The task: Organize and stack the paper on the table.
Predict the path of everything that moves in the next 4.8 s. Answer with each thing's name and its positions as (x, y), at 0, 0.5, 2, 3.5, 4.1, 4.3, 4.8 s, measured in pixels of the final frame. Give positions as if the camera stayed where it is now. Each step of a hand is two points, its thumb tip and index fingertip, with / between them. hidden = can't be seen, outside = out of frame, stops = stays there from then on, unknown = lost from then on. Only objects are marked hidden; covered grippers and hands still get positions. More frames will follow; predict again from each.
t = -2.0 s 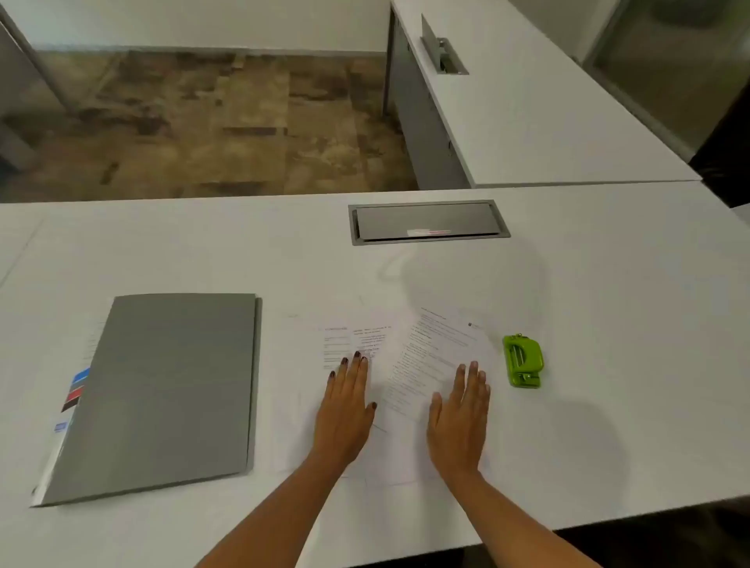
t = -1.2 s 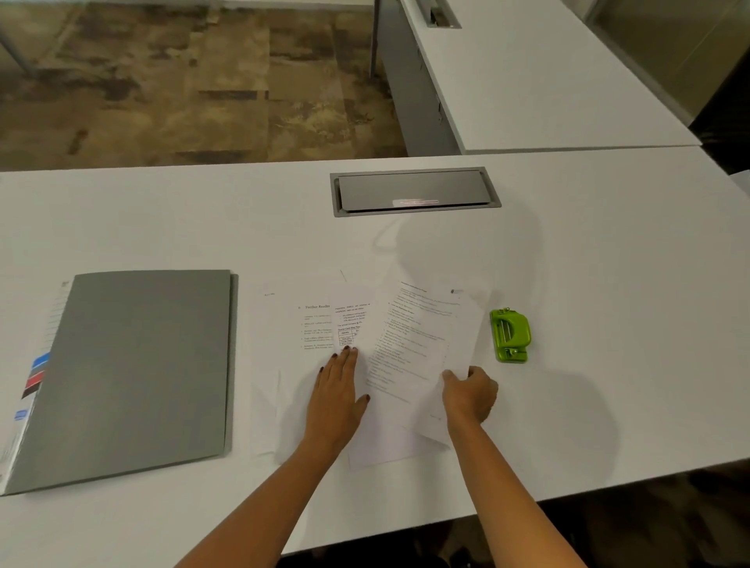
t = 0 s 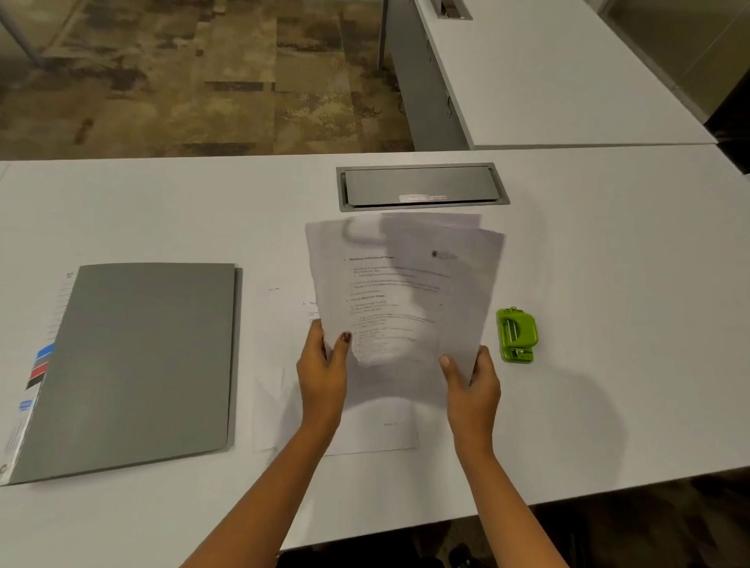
stack of white printed papers: (401, 307) (409, 313) (277, 367) (300, 340) (280, 353) (264, 356) (258, 366)
left hand: (347, 333)/(336, 314) (345, 329)/(333, 305) (221, 367)/(214, 357) (224, 340)/(235, 334) (223, 360)/(214, 340) (206, 368)/(198, 348) (197, 377)/(187, 358)
right hand: (442, 356)/(456, 342) (447, 354)/(469, 335) (385, 370)/(405, 366) (361, 334)/(367, 329) (375, 345)/(396, 332) (346, 347)/(387, 343) (355, 353)/(378, 345)

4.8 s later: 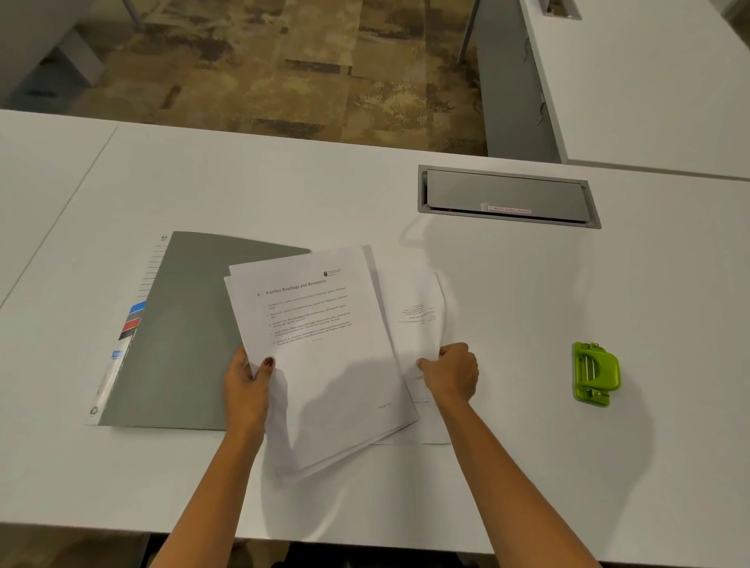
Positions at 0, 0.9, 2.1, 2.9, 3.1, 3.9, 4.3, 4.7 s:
stack of white printed papers: (325, 357) (387, 335) (388, 382) (390, 388) (391, 390) (392, 392) (387, 383) (397, 357)
left hand: (269, 358)/(262, 338) (324, 359)/(327, 369) (335, 367)/(318, 371) (333, 367)/(324, 370) (332, 367)/(329, 366) (334, 367)/(334, 368) (335, 364)/(329, 364) (343, 340)/(322, 328)
right hand: (420, 361)/(444, 357) (469, 325)/(470, 318) (420, 319)/(417, 310) (437, 307)/(443, 309) (446, 321)/(445, 307) (413, 333)/(434, 308) (429, 328)/(462, 313) (448, 331)/(453, 324)

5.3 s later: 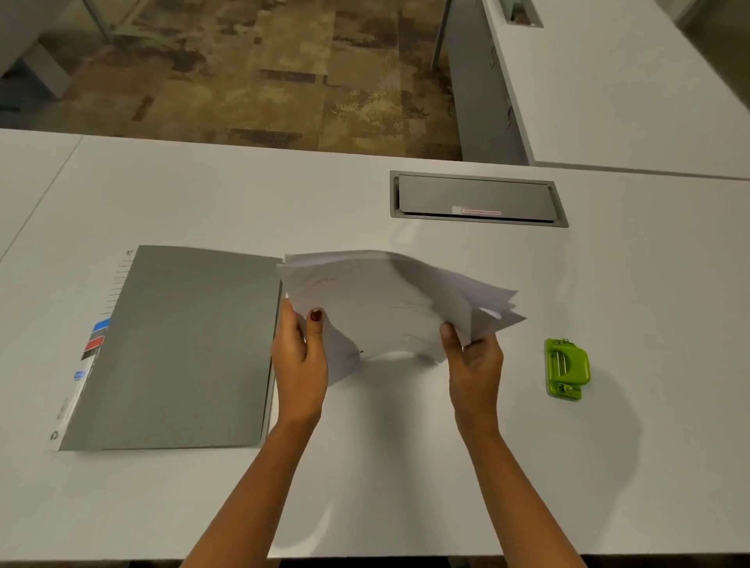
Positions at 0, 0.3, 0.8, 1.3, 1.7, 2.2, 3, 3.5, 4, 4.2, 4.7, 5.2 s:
stack of white printed papers: (389, 307) (395, 306) (352, 260) (405, 310) (399, 331) (404, 340) (395, 359) (402, 346) (399, 366) (396, 381) (401, 392) (400, 391)
left hand: (317, 306)/(313, 285) (329, 316)/(321, 296) (295, 308)/(286, 291) (277, 313)/(253, 292) (307, 326)/(295, 312) (316, 331)/(313, 315) (317, 360)/(322, 344) (318, 354)/(308, 331) (320, 362)/(316, 351) (325, 372)/(319, 372) (330, 373)/(322, 378) (323, 375)/(316, 382)
right hand: (443, 326)/(456, 306) (442, 335)/(454, 314) (460, 362)/(463, 336) (476, 343)/(482, 326) (462, 360)/(473, 345) (462, 368)/(473, 355) (463, 375)/(466, 356) (463, 374)/(475, 354) (466, 374)/(478, 355) (460, 388)/(481, 367) (329, 369)/(325, 340) (320, 358)/(319, 330)

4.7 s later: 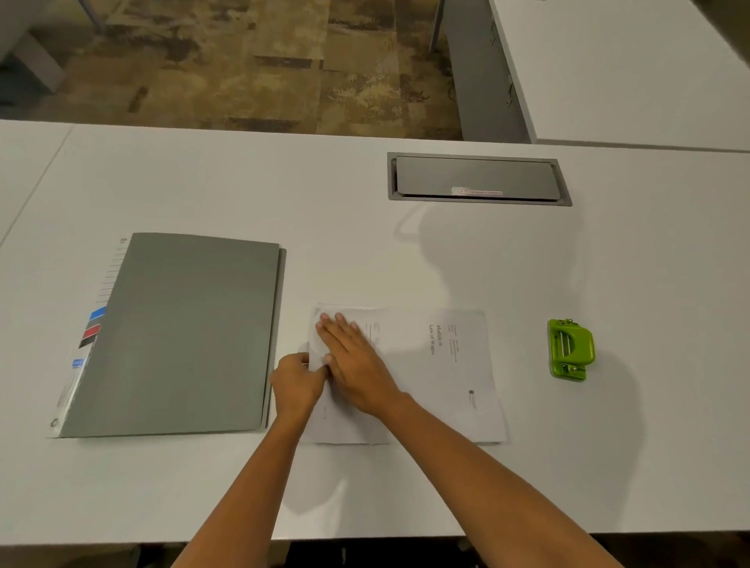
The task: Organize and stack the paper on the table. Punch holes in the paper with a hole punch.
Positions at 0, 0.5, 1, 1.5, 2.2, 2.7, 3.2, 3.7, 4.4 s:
stack of white printed papers: (401, 375) (401, 374) (401, 373) (394, 371) (410, 313) (401, 322) (394, 344) (391, 338) (386, 319)
left hand: (329, 358)/(321, 362) (322, 359)/(315, 366) (329, 365)/(315, 362) (325, 369)/(313, 360) (314, 328)/(305, 309) (317, 331)/(308, 318) (331, 356)/(329, 335) (337, 356)/(335, 336) (340, 350)/(330, 330)
right hand: (327, 353)/(324, 324) (319, 343)/(317, 315) (384, 327)/(397, 295) (472, 328)/(501, 306) (483, 343)/(490, 324) (477, 343)/(481, 326) (479, 350)/(476, 335) (577, 349)/(580, 335) (558, 344)/(566, 360)

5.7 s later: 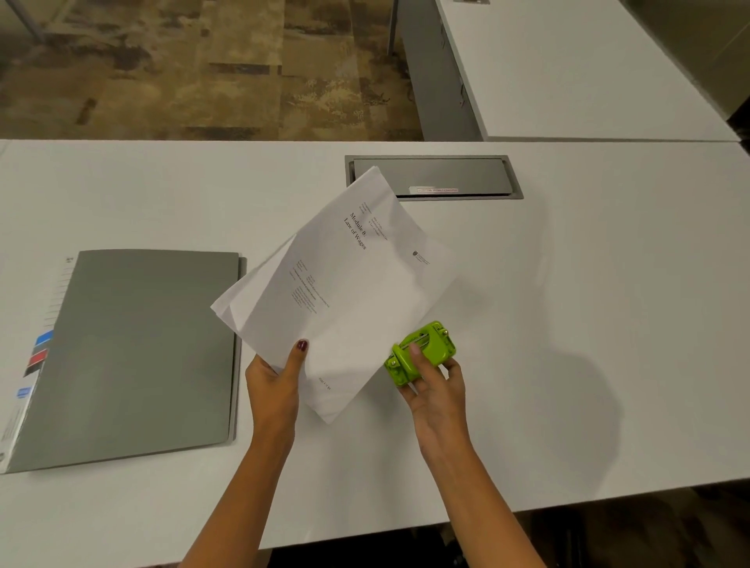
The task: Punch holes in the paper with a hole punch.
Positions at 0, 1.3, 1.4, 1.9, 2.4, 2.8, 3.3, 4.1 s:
green hole punch: (420, 353) (412, 355) (409, 357) (399, 358) (406, 352) stops
right hand: (411, 349)/(424, 343) (403, 348)/(416, 338) (400, 349)/(414, 337) (393, 352)/(405, 333) (409, 346)/(407, 332) (416, 340)/(410, 329) (414, 346)/(407, 332) (410, 350)/(406, 339)

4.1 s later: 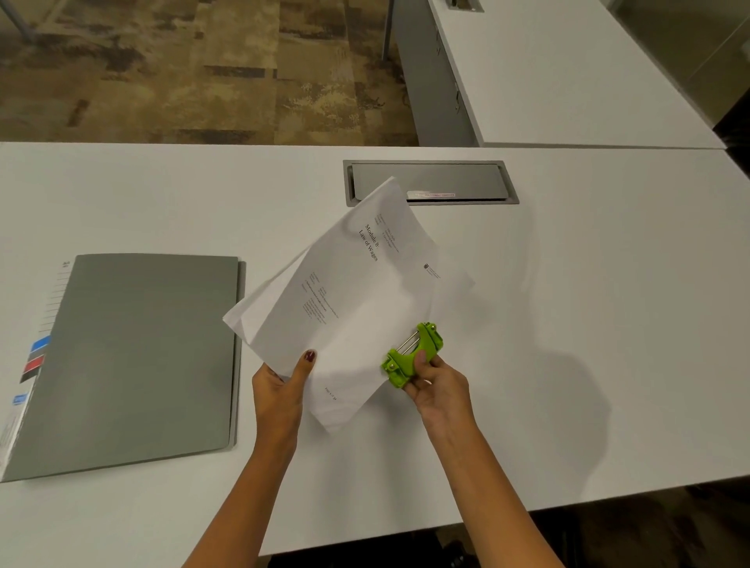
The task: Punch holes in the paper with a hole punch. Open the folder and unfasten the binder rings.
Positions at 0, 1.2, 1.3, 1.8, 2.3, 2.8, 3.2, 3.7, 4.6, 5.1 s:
stack of white printed papers: (347, 301) (343, 314) (349, 320) (366, 352) (345, 334) (366, 341) (363, 349) (359, 359) stops
green hole punch: (412, 355) (477, 361) stops
gray binder folder: (120, 360) (120, 360) (120, 360) (120, 360) (120, 360) (120, 360) (120, 360) (120, 360) (114, 365) (75, 348)
left hand: (308, 353)/(295, 333) (303, 356)/(291, 337) (305, 357)/(295, 338) (307, 348)/(310, 327) (256, 299)/(276, 294) (305, 357)/(303, 349) (307, 357)/(299, 349) (293, 358)/(280, 344) (109, 474)/(90, 407) (58, 443)/(29, 404)
right hand: (411, 354)/(407, 342) (483, 347)/(497, 342) (482, 348)/(501, 340) (395, 296)/(392, 246) (397, 303)/(396, 304) (415, 339)/(414, 332) (414, 346)/(415, 334) (412, 351)/(422, 328) (243, 398)/(230, 387) (230, 373)/(206, 371)

